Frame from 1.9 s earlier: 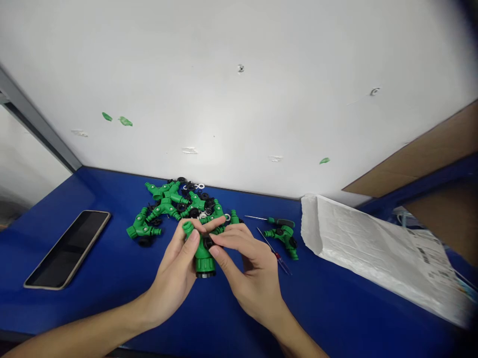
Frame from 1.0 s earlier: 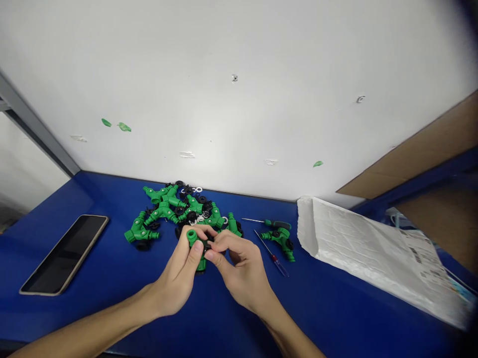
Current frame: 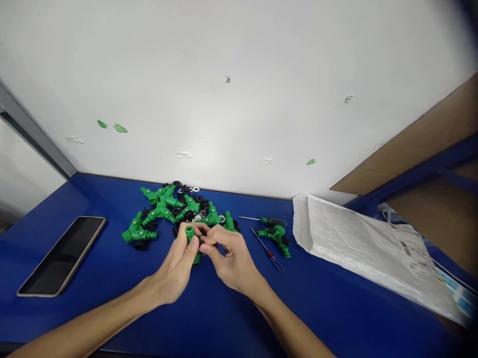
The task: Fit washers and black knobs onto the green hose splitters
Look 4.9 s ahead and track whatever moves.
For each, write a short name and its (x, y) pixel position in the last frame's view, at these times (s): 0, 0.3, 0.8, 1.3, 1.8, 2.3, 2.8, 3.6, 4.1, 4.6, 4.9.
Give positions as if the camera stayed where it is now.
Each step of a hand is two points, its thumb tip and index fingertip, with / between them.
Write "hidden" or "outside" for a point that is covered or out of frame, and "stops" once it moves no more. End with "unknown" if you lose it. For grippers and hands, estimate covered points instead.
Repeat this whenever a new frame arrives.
green hose splitter with black knobs: (194, 245) (193, 242) (192, 247) (195, 245) (198, 237) (198, 237) (184, 242) stops
left hand: (197, 234)/(203, 238) (202, 243)/(202, 238) (199, 233)/(199, 226) (194, 224)/(202, 224) (189, 220)/(194, 220) (189, 218)/(200, 218) (179, 218)/(183, 223) (189, 229)/(182, 230) (192, 232)/(186, 229) (185, 222)/(185, 230) (188, 223)/(186, 228)
right hand: (199, 242)/(206, 257) (199, 241)/(202, 252) (199, 242)/(188, 227) (202, 235)/(195, 222) (222, 225)/(215, 225) (224, 225)/(219, 225) (241, 231)/(238, 235) (239, 247)/(238, 254) (196, 238)/(195, 250) stops

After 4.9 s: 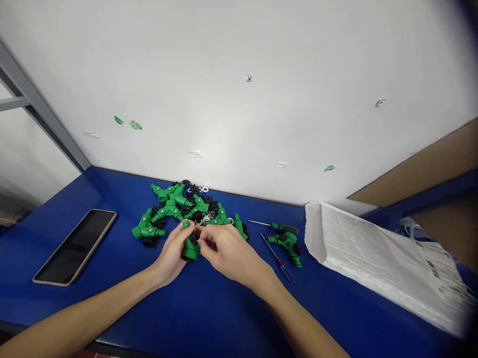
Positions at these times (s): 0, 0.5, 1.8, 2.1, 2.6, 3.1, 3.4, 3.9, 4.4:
right hand: (203, 240)/(207, 252) (201, 236)/(201, 252) (198, 240)/(196, 250) (195, 241)/(192, 242) (199, 238)/(194, 245) (195, 236)/(196, 247) (196, 238)/(191, 240) stops

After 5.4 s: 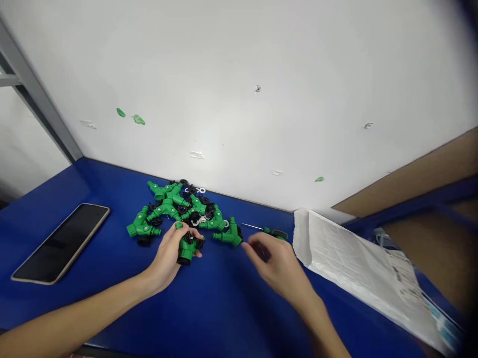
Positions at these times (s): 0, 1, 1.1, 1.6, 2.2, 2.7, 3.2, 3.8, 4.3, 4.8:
left hand: (192, 223)/(193, 230) (191, 221)/(194, 232) (191, 222)/(194, 231) (192, 223)/(193, 232) (195, 224)/(194, 233) (194, 226)/(194, 236) (201, 229)/(197, 238) stops
right hand: (244, 245)/(247, 254) (243, 253)/(238, 244) (243, 253)/(238, 244) (241, 251)/(235, 243) (235, 249)/(229, 242) (227, 249)/(225, 248) (225, 247)/(226, 252) (226, 251)/(226, 247) (229, 255)/(225, 249) (231, 254)/(223, 250)

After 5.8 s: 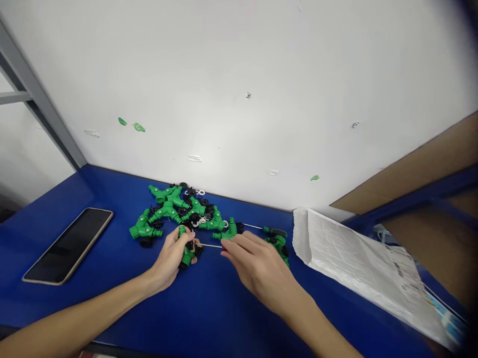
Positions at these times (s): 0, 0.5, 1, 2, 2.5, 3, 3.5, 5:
red-handled screwdriver: (223, 249) (221, 255) (219, 257) (218, 258) (221, 259) (220, 259) (219, 262) (229, 254)
left hand: (198, 230)/(192, 236) (197, 232)/(192, 239) (199, 232)/(196, 244) (198, 234)/(195, 244) (201, 232)/(197, 243) (201, 234)/(196, 247) (200, 231)/(196, 244) (200, 229)/(196, 240)
right hand: (226, 252)/(221, 249) (220, 247)/(221, 261) (223, 259)/(225, 267) (216, 257)/(221, 270) (220, 261)/(223, 264) (221, 261)/(225, 269) (229, 265)/(221, 258) (224, 257)/(229, 258)

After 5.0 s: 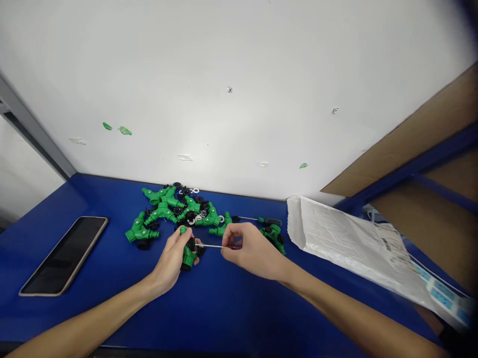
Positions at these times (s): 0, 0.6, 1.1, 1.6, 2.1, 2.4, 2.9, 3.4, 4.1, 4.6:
green hose splitter with black knobs: (189, 253) (188, 255) (182, 246) (187, 251) (194, 246) (196, 247) (195, 242) (195, 243) (197, 245) (202, 247)
red-handled screwdriver: (223, 247) (215, 256) (242, 245) (259, 250) (262, 252) stops
left hand: (194, 226)/(192, 237) (192, 231)/(192, 245) (189, 222)/(186, 233) (194, 232)/(189, 236) (190, 230)/(196, 231) (193, 231)/(201, 223) (190, 228)/(192, 227) (199, 240)/(186, 238) (193, 236)/(198, 230) (206, 247)/(200, 228)
right hand: (219, 250)/(224, 251) (216, 254)/(225, 269) (245, 250)/(243, 257) (259, 251)/(259, 251) (215, 247)/(212, 245) (204, 238)/(197, 236) (209, 239)/(203, 233) (206, 259)/(204, 228) (213, 241)/(208, 239) (211, 267)/(212, 231)

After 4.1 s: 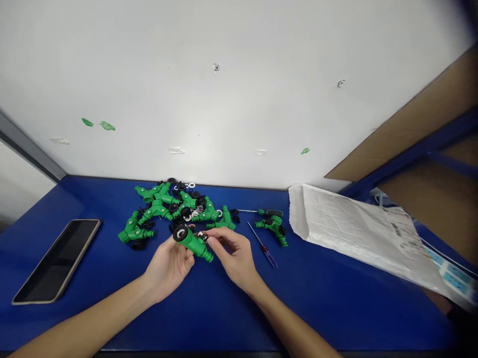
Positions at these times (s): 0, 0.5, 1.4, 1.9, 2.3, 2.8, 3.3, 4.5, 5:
green hose splitter with black knobs: (193, 243) (196, 245) (204, 260) (206, 266) (205, 264) (203, 262) (205, 263) (198, 262) (209, 250)
left hand: (189, 233)/(193, 226) (200, 245)/(194, 225) (202, 279)/(200, 250) (204, 287)/(200, 258) (197, 267)/(197, 259) (193, 264)/(192, 264) (197, 266)/(194, 267) (194, 262)/(186, 258) (203, 263)/(204, 243)
right hand: (208, 238)/(204, 236) (206, 267)/(206, 229) (204, 274)/(200, 246) (205, 280)/(200, 251) (203, 275)/(198, 252) (200, 272)/(194, 254) (202, 273)/(196, 256) (201, 267)/(202, 255) (209, 257)/(206, 243)

